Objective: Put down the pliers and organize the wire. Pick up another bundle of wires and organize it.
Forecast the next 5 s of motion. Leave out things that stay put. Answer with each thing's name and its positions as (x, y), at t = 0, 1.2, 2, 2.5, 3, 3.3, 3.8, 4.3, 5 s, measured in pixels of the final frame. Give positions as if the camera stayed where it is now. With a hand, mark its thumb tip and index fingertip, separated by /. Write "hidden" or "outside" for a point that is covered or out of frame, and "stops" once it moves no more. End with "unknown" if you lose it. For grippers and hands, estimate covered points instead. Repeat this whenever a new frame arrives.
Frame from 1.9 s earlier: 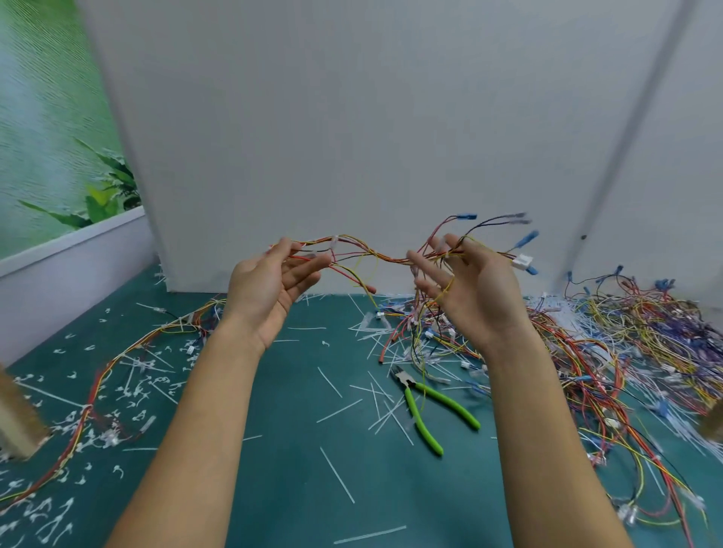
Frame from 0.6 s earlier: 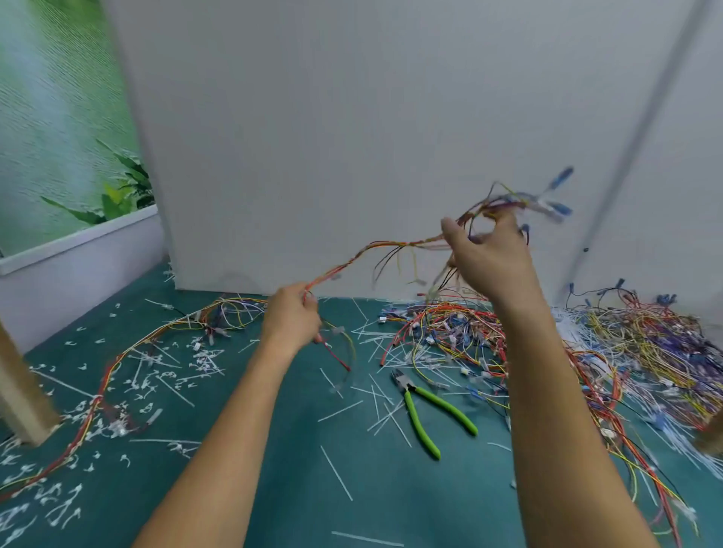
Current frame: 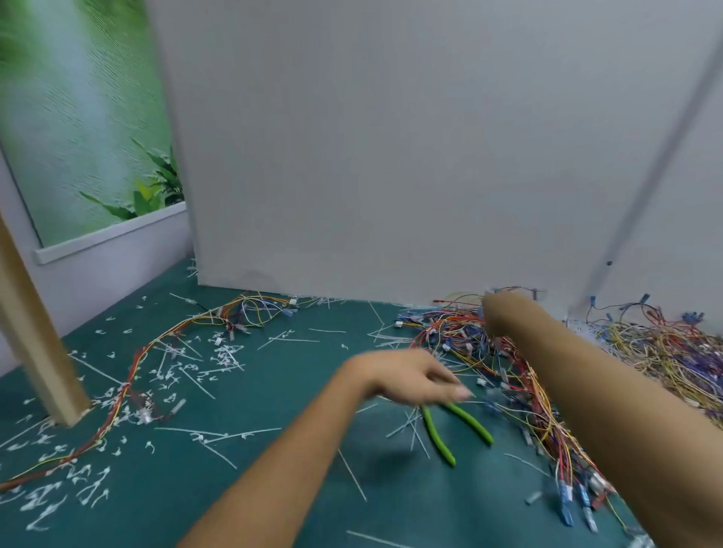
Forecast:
multicolored wire harness: (141, 354) (141, 354) (376, 263) (452, 267) (494, 245) (508, 252) (545, 268) (522, 264) (520, 263)
left hand: (468, 392)/(462, 388) (279, 325)/(275, 333) (348, 244)/(371, 265) (396, 290)/(402, 303) (392, 368)/(384, 307) (409, 358)/(422, 372) (367, 307)/(378, 314) (361, 269)/(379, 276) (370, 276)/(381, 275)
right hand: (496, 321)/(494, 311) (373, 356)/(367, 372) (363, 319)/(397, 298) (442, 263)/(430, 257) (499, 244)/(491, 234) (505, 249)/(504, 234) (529, 242)/(508, 238) (503, 250)/(483, 239) (494, 252)/(477, 246)

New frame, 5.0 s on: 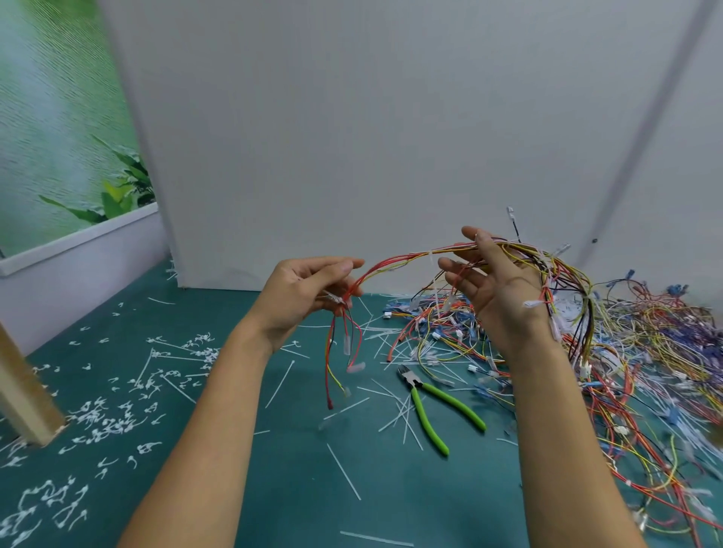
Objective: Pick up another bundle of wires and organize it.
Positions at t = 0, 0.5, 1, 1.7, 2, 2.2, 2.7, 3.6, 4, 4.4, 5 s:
multicolored wire harness: (503, 245) (466, 251) (468, 247) (469, 244) (461, 245) (462, 247) (461, 247) (454, 249) (456, 247) (449, 252) (451, 253)
left hand: (350, 268)/(362, 267) (384, 282)/(391, 286) (370, 271)/(378, 290) (374, 273)/(380, 285) (382, 271)/(384, 283) (392, 275)/(389, 283) (387, 272)/(388, 284) (387, 269)/(399, 286) (393, 273)/(398, 296) (388, 270)/(391, 292) (397, 286)/(390, 301)
right hand: (478, 235)/(460, 230) (419, 243)/(400, 238) (430, 246)/(409, 244) (420, 247)/(408, 236) (391, 291)/(397, 263) (394, 288)/(395, 273) (402, 294)/(390, 280) (395, 278)/(414, 299) (400, 287)/(408, 304) (403, 265)/(393, 282) (404, 256)/(396, 276)

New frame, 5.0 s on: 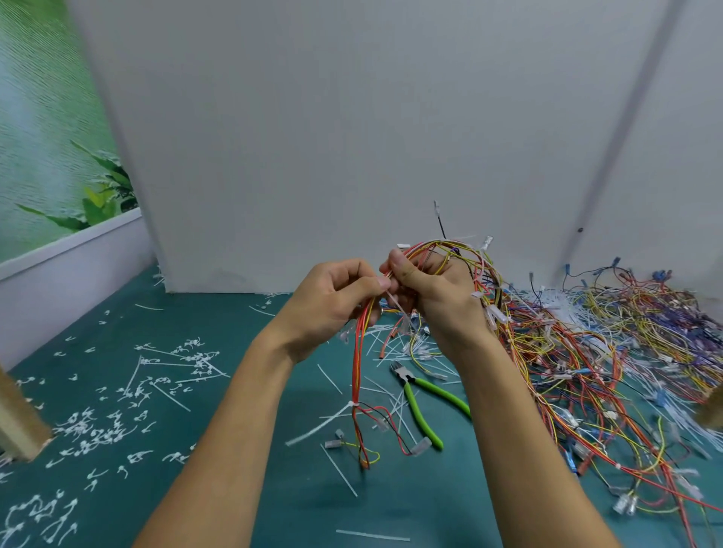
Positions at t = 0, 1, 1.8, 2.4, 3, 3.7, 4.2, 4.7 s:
multicolored wire harness: (435, 247) (406, 280) (408, 280) (411, 274) (397, 267) (405, 270) (404, 267) (412, 263)
left hand: (384, 283)/(378, 298) (399, 261)/(407, 290) (387, 268)/(391, 263) (403, 281)/(398, 278) (376, 244)/(367, 256) (370, 244)/(366, 258) (379, 251)/(374, 262) (376, 251)/(370, 267)
right hand: (390, 252)/(383, 273) (367, 309)/(369, 327) (406, 271)/(389, 280) (411, 292)/(406, 304) (371, 282)/(397, 283) (379, 297)/(417, 287) (378, 293)/(389, 282) (387, 286)/(406, 291)

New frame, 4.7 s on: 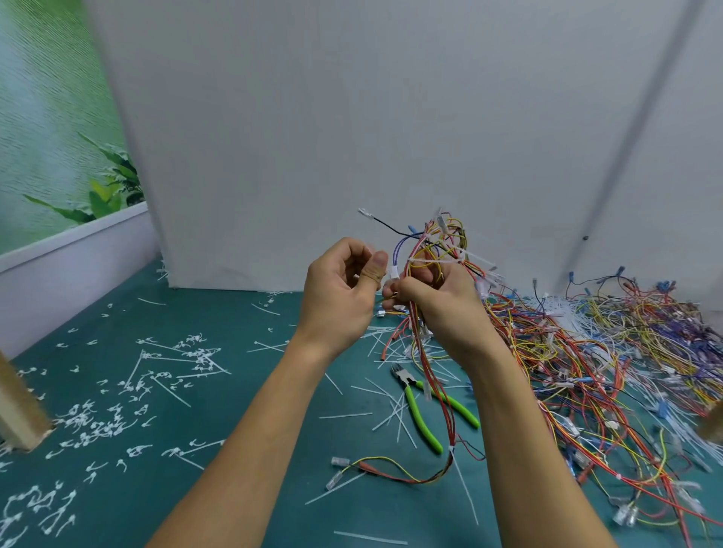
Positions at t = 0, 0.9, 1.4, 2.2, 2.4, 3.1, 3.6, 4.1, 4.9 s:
multicolored wire harness: (418, 266) (412, 267) (409, 263) (411, 269) (405, 265) (388, 282) (385, 287) (380, 294) (366, 305)
left hand: (382, 252)/(376, 268) (393, 263)/(396, 264) (394, 259)/(397, 261) (391, 264)/(396, 271) (391, 263)/(391, 254) (387, 257)/(394, 258) (387, 253)/(394, 258) (380, 252)/(383, 263) (390, 253)/(392, 265)
right hand: (392, 288)/(411, 293) (380, 300)/(408, 293) (397, 259)/(381, 259) (397, 270)/(395, 285) (389, 270)/(382, 279) (388, 268)/(375, 270) (392, 258)/(381, 266) (387, 261)/(378, 277) (387, 263)/(397, 286)

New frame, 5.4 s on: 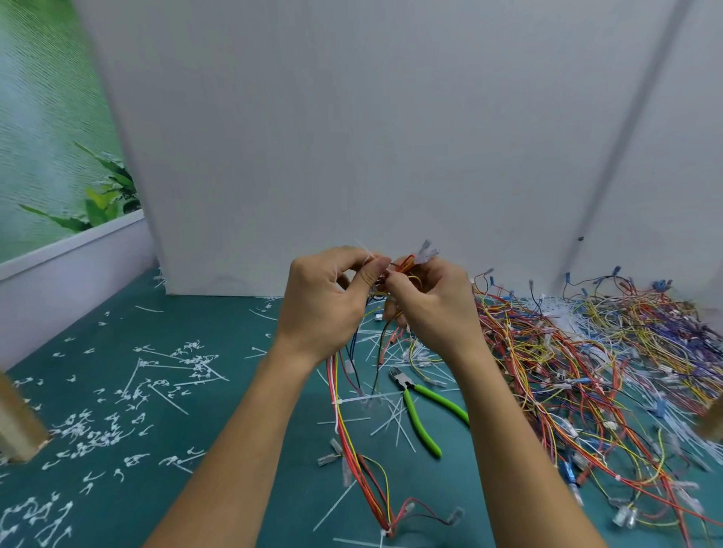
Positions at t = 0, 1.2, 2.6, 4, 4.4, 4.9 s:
multicolored wire harness: (356, 322) (336, 308) (331, 334) (335, 349) (322, 347) (320, 343)
left hand: (382, 258)/(385, 269) (348, 259)/(360, 256) (368, 279)/(370, 280) (384, 284)/(382, 315) (355, 276)/(365, 280) (339, 271)/(353, 268)
right hand: (388, 272)/(380, 279) (370, 296)/(371, 285) (376, 274)/(380, 296) (386, 282)/(386, 296) (414, 288)/(417, 298) (405, 416)/(424, 386)

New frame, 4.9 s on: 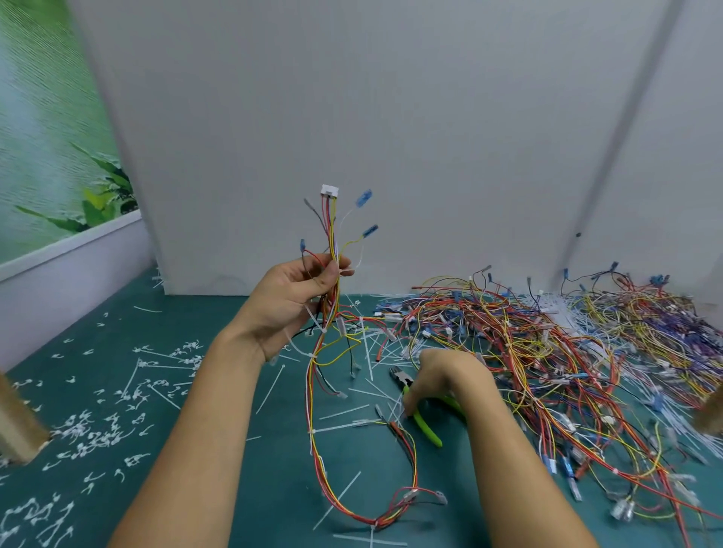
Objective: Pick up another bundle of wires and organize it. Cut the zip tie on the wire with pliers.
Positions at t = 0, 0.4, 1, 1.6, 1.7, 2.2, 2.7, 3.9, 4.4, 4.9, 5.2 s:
green-handled cutting pliers: (421, 407) (437, 357) (451, 278) (405, 296) (390, 302) (382, 288) (379, 281) (359, 277) stops
left hand: (336, 269)/(351, 267) (329, 255)/(335, 252) (330, 247)/(334, 250) (325, 245)/(330, 232) (326, 248)/(329, 235) (330, 250)/(335, 239) (331, 244)/(334, 231) (319, 243)/(332, 246) (321, 248)/(333, 255) stops
right hand: (404, 413)/(423, 383) (416, 340)/(423, 362) (464, 266)/(426, 268) (414, 304)/(379, 289) (401, 315)/(370, 300) (391, 302)/(368, 288) (373, 292)/(356, 284) (344, 293)/(344, 293) (348, 292)/(344, 296) (346, 300)/(337, 293) (349, 291)/(340, 297)

